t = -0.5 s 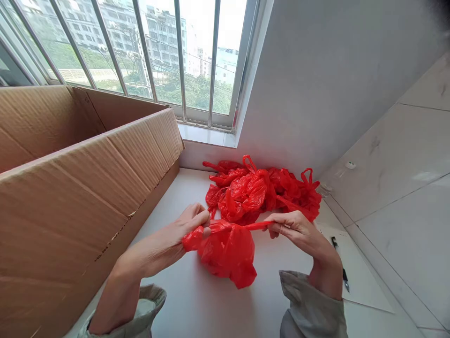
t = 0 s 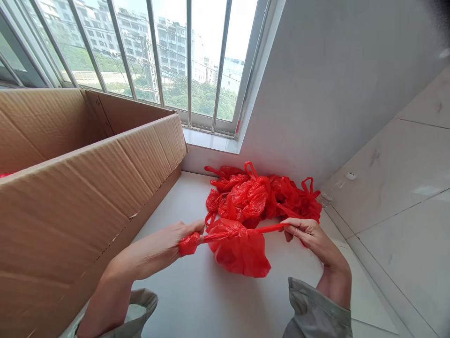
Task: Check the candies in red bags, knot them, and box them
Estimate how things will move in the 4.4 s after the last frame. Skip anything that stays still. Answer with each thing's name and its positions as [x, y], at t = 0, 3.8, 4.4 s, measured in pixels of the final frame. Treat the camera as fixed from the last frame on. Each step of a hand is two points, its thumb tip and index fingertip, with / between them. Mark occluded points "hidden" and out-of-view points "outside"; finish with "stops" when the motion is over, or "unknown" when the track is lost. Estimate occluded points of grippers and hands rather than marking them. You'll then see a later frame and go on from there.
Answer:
red plastic bag of candies: [239, 249] [27, 166] [27, 166]
red plastic bag of candies: [250, 199] [248, 198] [237, 260]
left hand: [199, 241]/[194, 250] [179, 293]/[195, 267] [236, 253]/[236, 230]
right hand: [283, 225]/[286, 239] [231, 228]/[235, 209] [250, 233]/[249, 225]

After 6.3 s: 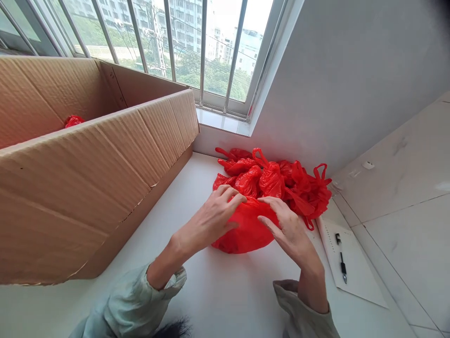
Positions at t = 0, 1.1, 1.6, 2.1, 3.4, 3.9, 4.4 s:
red plastic bag of candies: [245, 228] [244, 230] [226, 244] [226, 240] [236, 248] stops
left hand: [233, 220]/[243, 211] [223, 248]/[226, 265] [207, 260]/[209, 279] unknown
right hand: [262, 216]/[257, 201] [298, 210]/[318, 190] [248, 242]/[248, 242] [265, 242]/[263, 212] [248, 225]/[240, 229] [246, 231]/[239, 234] unknown

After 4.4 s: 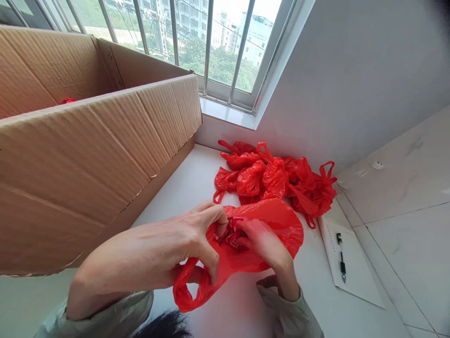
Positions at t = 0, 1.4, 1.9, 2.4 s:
left hand: [202, 270]/[214, 301] [194, 265]/[208, 298] [194, 271]/[207, 306] [195, 267]/[209, 301]

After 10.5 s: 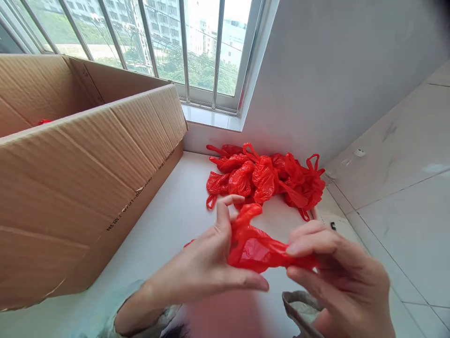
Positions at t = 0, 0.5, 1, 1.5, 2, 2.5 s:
red plastic bag of candies: [252, 247] [230, 278] [237, 281] [235, 272] [236, 253] [223, 242]
left hand: [265, 274]/[249, 210] [254, 244]/[252, 261] [263, 321]/[256, 293] [234, 229]/[241, 249] [194, 247]/[185, 273] [187, 245]/[169, 247]
right hand: [280, 261]/[286, 258] [259, 243]/[255, 240] [291, 283]/[269, 249] [253, 239]/[236, 239] [294, 220]/[299, 233] [279, 219]/[284, 232]

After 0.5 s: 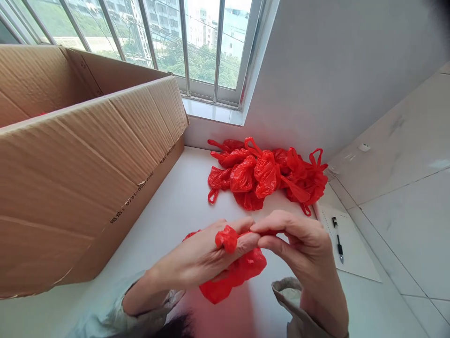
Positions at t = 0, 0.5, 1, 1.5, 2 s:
red plastic bag of candies: [232, 269] [239, 271] [237, 263] [238, 245] [224, 235]
left hand: [256, 237]/[254, 253] [264, 309]/[257, 283] [235, 222]/[243, 241] [196, 239]/[187, 264] [189, 238]/[171, 239]
right hand: [261, 235]/[256, 232] [293, 273]/[271, 241] [255, 232]/[237, 231] [296, 213]/[301, 227] [280, 213]/[285, 226]

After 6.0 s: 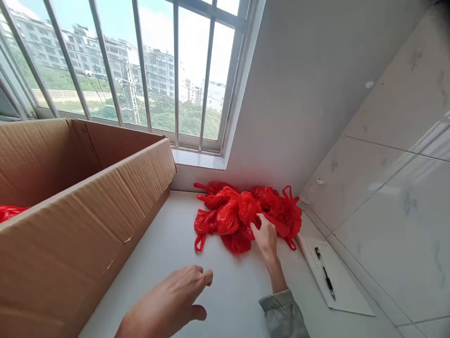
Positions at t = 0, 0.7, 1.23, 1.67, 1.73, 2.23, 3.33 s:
red plastic bag of candies: [248, 209] [245, 290] [229, 259] [228, 278] [228, 281] [218, 270] [235, 282]
left hand: [196, 314]/[209, 293] [227, 256]/[230, 251] [218, 249]/[212, 254] [212, 275]/[227, 276] [211, 275]/[226, 279] [200, 264]/[196, 239] unknown
right hand: [252, 221]/[254, 214] [265, 256]/[262, 264] [256, 241]/[257, 245] [238, 284]/[234, 272] [235, 282]/[233, 281] [258, 257]/[258, 252] [268, 245]/[258, 234]

